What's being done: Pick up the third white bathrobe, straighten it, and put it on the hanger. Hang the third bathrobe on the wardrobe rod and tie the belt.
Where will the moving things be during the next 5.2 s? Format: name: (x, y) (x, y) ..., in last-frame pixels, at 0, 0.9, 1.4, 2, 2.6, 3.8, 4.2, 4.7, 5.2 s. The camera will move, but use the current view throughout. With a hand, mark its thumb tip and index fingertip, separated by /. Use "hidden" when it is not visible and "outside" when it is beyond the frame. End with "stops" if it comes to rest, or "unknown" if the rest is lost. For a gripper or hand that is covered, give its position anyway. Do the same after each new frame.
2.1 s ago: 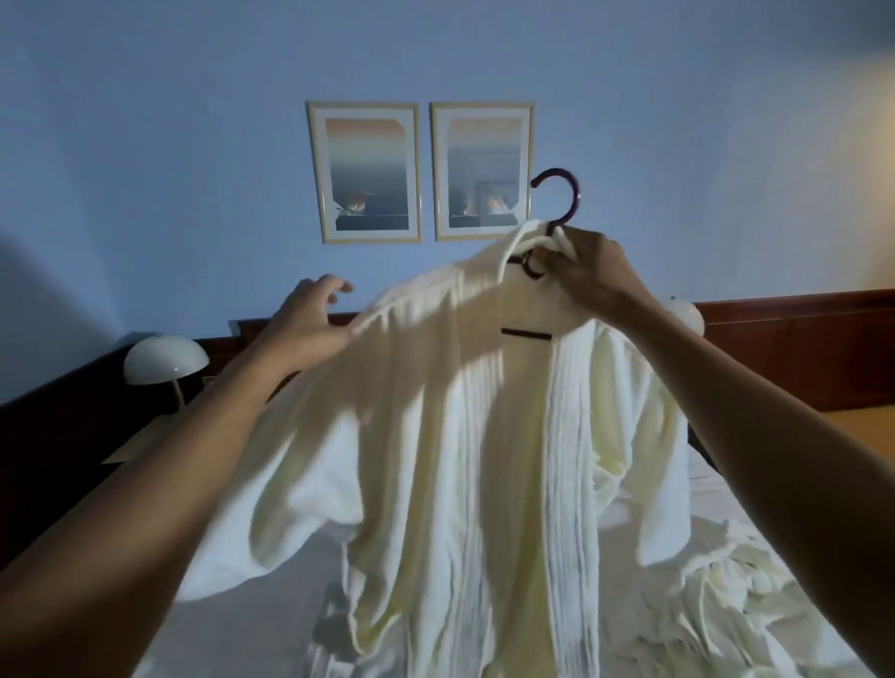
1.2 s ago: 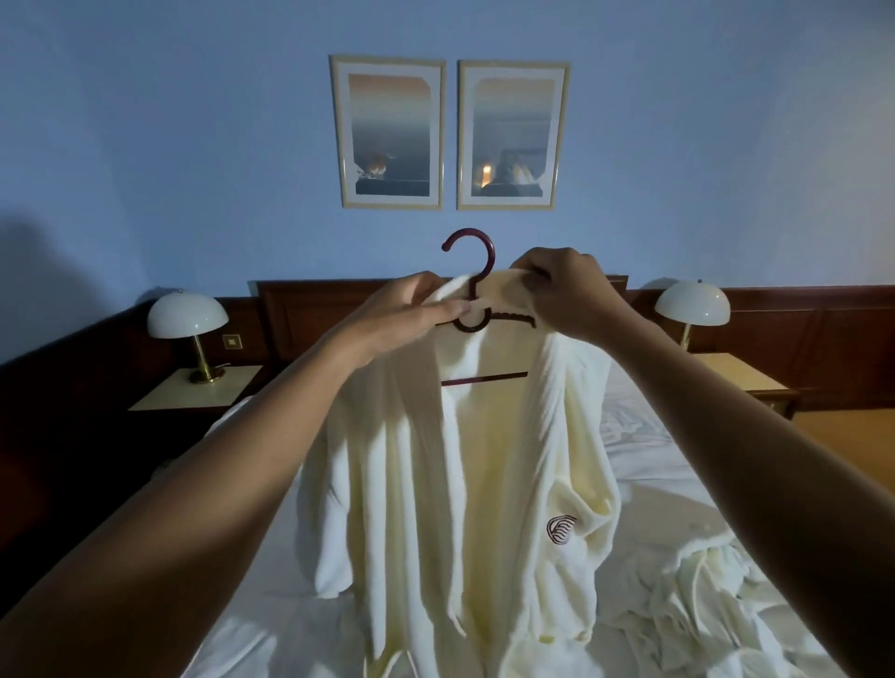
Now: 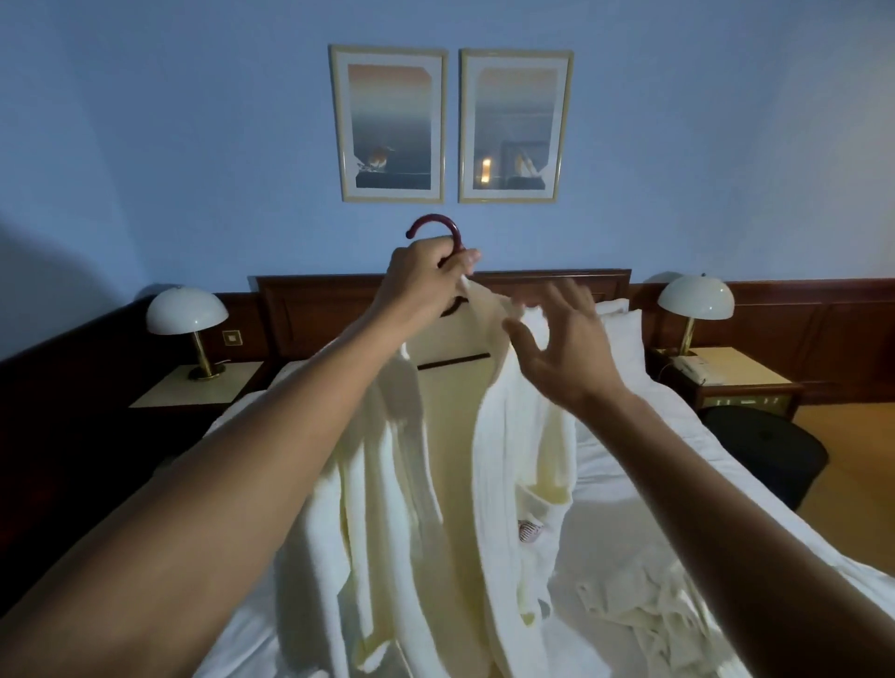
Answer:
white bathrobe: (441, 482) (483, 464) (479, 451) (490, 468) (528, 476) outside hidden hidden hidden
dark red plastic hanger: (450, 291) (492, 264) (486, 268) (490, 288) (544, 286) outside hidden hidden hidden
left hand: (473, 250)/(467, 271) (439, 334)/(456, 328) (503, 373)/(500, 381) (458, 391)/(423, 373) (439, 394)/(429, 387) outside unknown
right hand: (508, 324)/(513, 311) (516, 278)/(535, 296) (517, 277)/(535, 300) (520, 300)/(532, 317) (571, 295)/(579, 301) outside unknown

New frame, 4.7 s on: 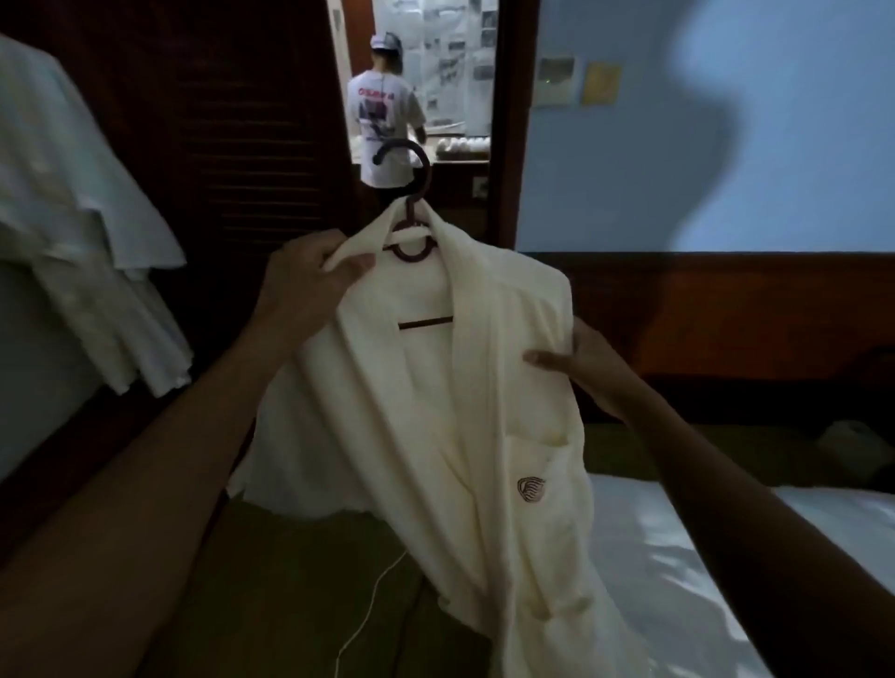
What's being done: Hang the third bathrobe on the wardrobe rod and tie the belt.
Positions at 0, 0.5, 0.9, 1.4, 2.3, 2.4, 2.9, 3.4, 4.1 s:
white bathrobe: (447, 433) (285, 380) (164, 294) (143, 251) (111, 270) (93, 268) (10, 234) outside (13, 153)
dark red plastic hanger: (411, 238) (163, 190) (74, 120) (61, 101) outside outside outside outside outside
left hand: (370, 255)/(360, 269) (131, 223)/(120, 236) (40, 144)/(23, 170) (28, 121)/(8, 134) outside outside outside outside outside
right hand: (519, 360)/(537, 322) (345, 346)/(362, 346) (252, 293)/(249, 279) (225, 166)/(207, 172) (174, 196)/(165, 194) (171, 212)/(167, 206) outside outside outside

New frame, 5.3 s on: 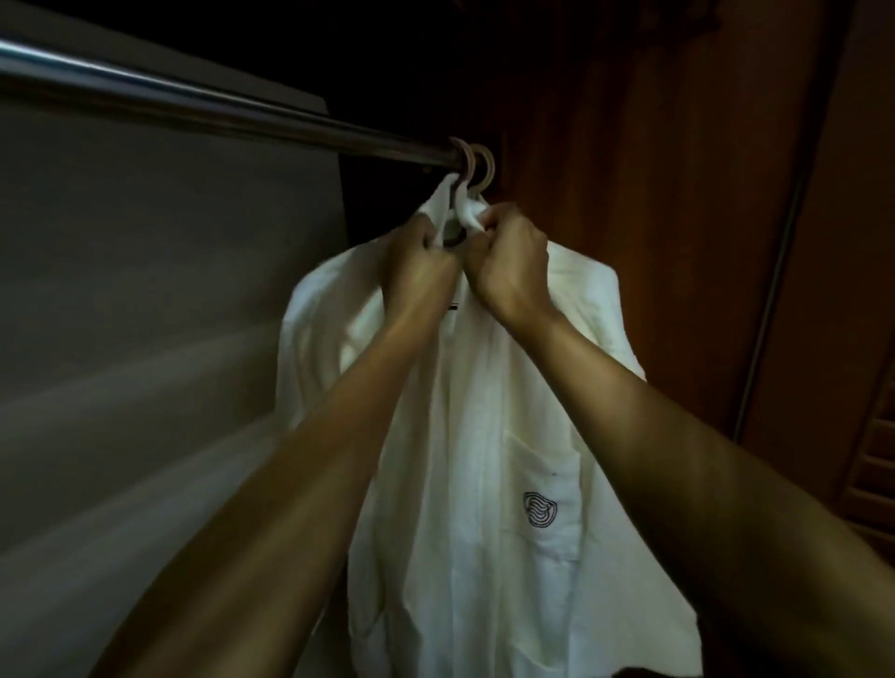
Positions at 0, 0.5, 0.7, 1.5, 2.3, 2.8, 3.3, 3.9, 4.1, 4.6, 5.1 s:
white bathrobe: (475, 454) (473, 447) (473, 444) (459, 449) (460, 468) (452, 457) (446, 447) (459, 449) (453, 444) (453, 456) (448, 447)
left hand: (436, 258)/(434, 260) (362, 252)/(357, 270) (405, 216)/(407, 227) (425, 182)/(430, 206) (277, 473)/(255, 459) outside (363, 676)/outside (423, 393)/(417, 386) (433, 452)/(436, 447) (442, 590)/(442, 564) outside
right hand: (482, 237)/(480, 230) (549, 227)/(552, 241) (493, 222)/(499, 236) (449, 211)/(469, 233) (609, 383)/(617, 375) (740, 625)/(743, 613) outside (473, 452)/(485, 443) (484, 447)/(491, 438) (515, 530)/(513, 496) outside

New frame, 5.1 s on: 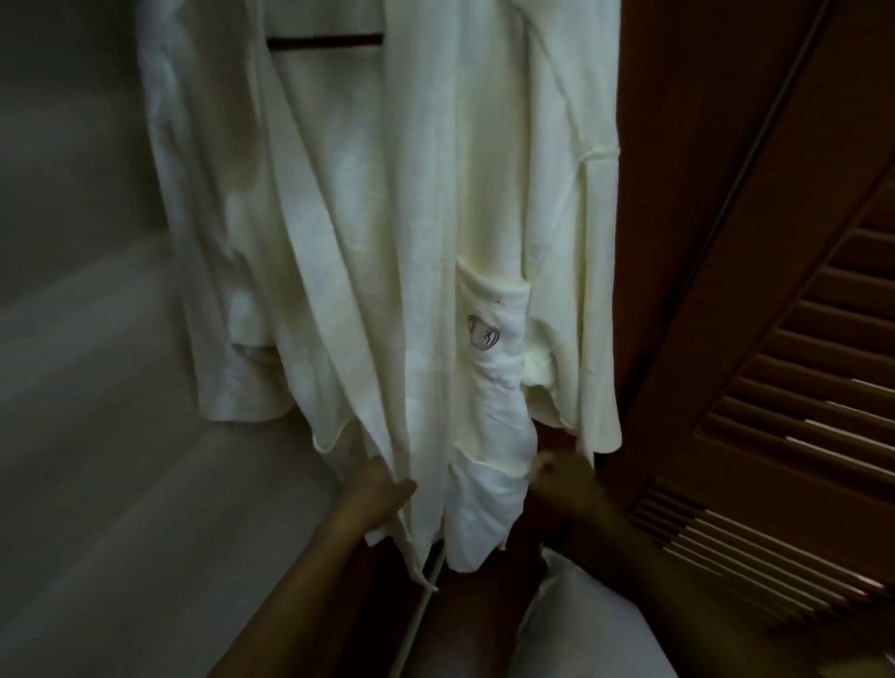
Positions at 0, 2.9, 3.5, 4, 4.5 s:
white bathrobe: (406, 266) (403, 344) stops
white bathrobe belt: hidden (277, 566) (302, 617) (468, 661) (475, 630)
left hand: (413, 479)/(397, 473) (284, 601)/(280, 603) outside outside/(476, 668) outside
right hand: (538, 477)/(531, 483) (585, 524)/(591, 522) (592, 620)/(595, 594) (546, 649)/(550, 556) (467, 660)/outside

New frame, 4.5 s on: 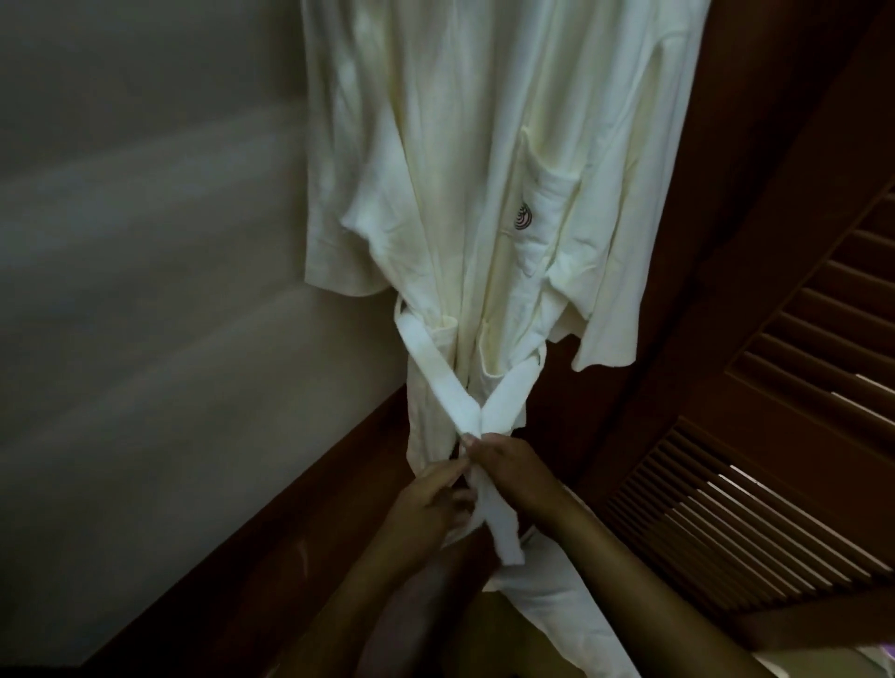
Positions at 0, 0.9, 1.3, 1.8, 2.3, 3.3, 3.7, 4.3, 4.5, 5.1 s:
white bathrobe belt: (478, 424) (447, 425) (436, 418) (395, 418) (379, 397) (355, 389) (384, 401) (397, 373) (412, 361) (404, 349)
left hand: (461, 491)/(473, 467) (448, 478)/(461, 491) (468, 465)/(477, 466) (428, 415)/(445, 412) (446, 422)/(455, 423) (428, 381)/(440, 395) (439, 396)/(452, 408) (450, 414)/(446, 396) (445, 406)/(452, 393) (425, 391)/(414, 387)
right hand: (467, 439)/(467, 464) (492, 448)/(484, 460) (478, 456)/(474, 456) (450, 465)/(470, 433) (440, 449)/(439, 441) (446, 436)/(443, 449) (482, 429)/(474, 434) (467, 385)/(497, 371) (460, 349)/(484, 345) (505, 311)/(491, 306)

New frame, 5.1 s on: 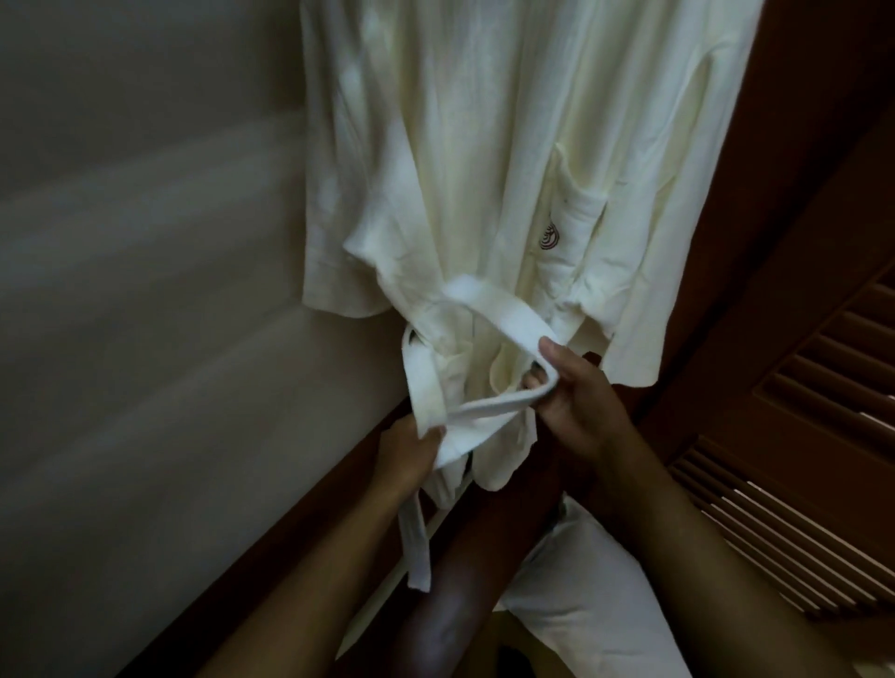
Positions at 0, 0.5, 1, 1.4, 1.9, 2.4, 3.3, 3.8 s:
white bathrobe: (496, 217) (496, 217) (496, 217) (496, 217) (496, 217) (484, 214) (477, 206) (488, 199)
white bathrobe belt: (454, 424) (448, 445) (420, 449) (451, 322) (470, 282) (471, 290) (472, 267) (472, 267)
left hand: (442, 426)/(428, 419) (445, 421)/(442, 412) (451, 420)/(452, 402) (415, 374)/(423, 377) (374, 324)/(377, 324) (435, 364)/(435, 336) (462, 293)/(444, 288) (444, 294)/(451, 301)
right hand: (536, 346)/(518, 338) (573, 508)/(581, 502) (462, 410)/(471, 416) (521, 337)/(521, 344) (581, 343)/(583, 347) (515, 385)/(526, 365) (490, 310)/(520, 302) (521, 302)/(516, 296)

